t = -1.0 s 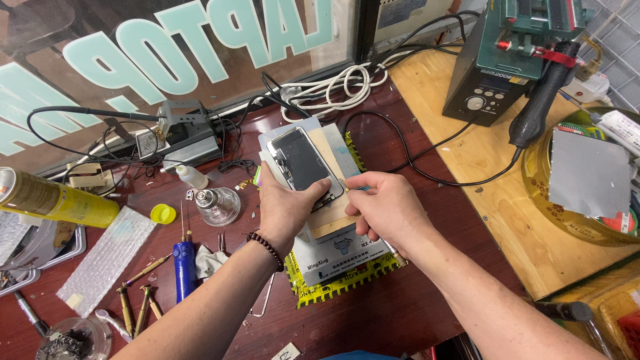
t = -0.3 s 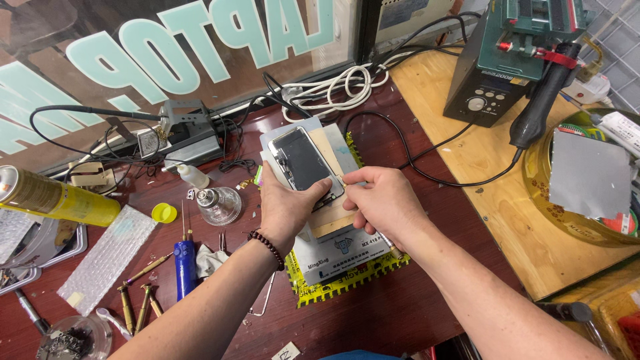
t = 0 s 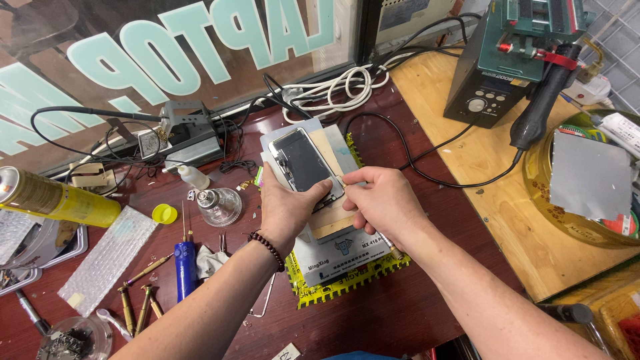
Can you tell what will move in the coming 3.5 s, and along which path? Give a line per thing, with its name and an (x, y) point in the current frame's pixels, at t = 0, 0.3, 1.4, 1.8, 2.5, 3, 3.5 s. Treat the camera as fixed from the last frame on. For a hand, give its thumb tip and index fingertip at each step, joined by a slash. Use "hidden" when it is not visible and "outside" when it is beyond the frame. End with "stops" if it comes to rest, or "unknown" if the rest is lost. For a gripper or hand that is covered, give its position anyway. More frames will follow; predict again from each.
thin metal scraping tool: (385, 239) (386, 237) (381, 228) (377, 222) (376, 220) (373, 218) (370, 214)
right hand: (350, 192)/(344, 180) (350, 190)/(343, 180) (344, 182)/(339, 173) (341, 177)/(335, 169) (340, 177)/(336, 168) (337, 172)/(332, 164) (336, 169)/(330, 161)

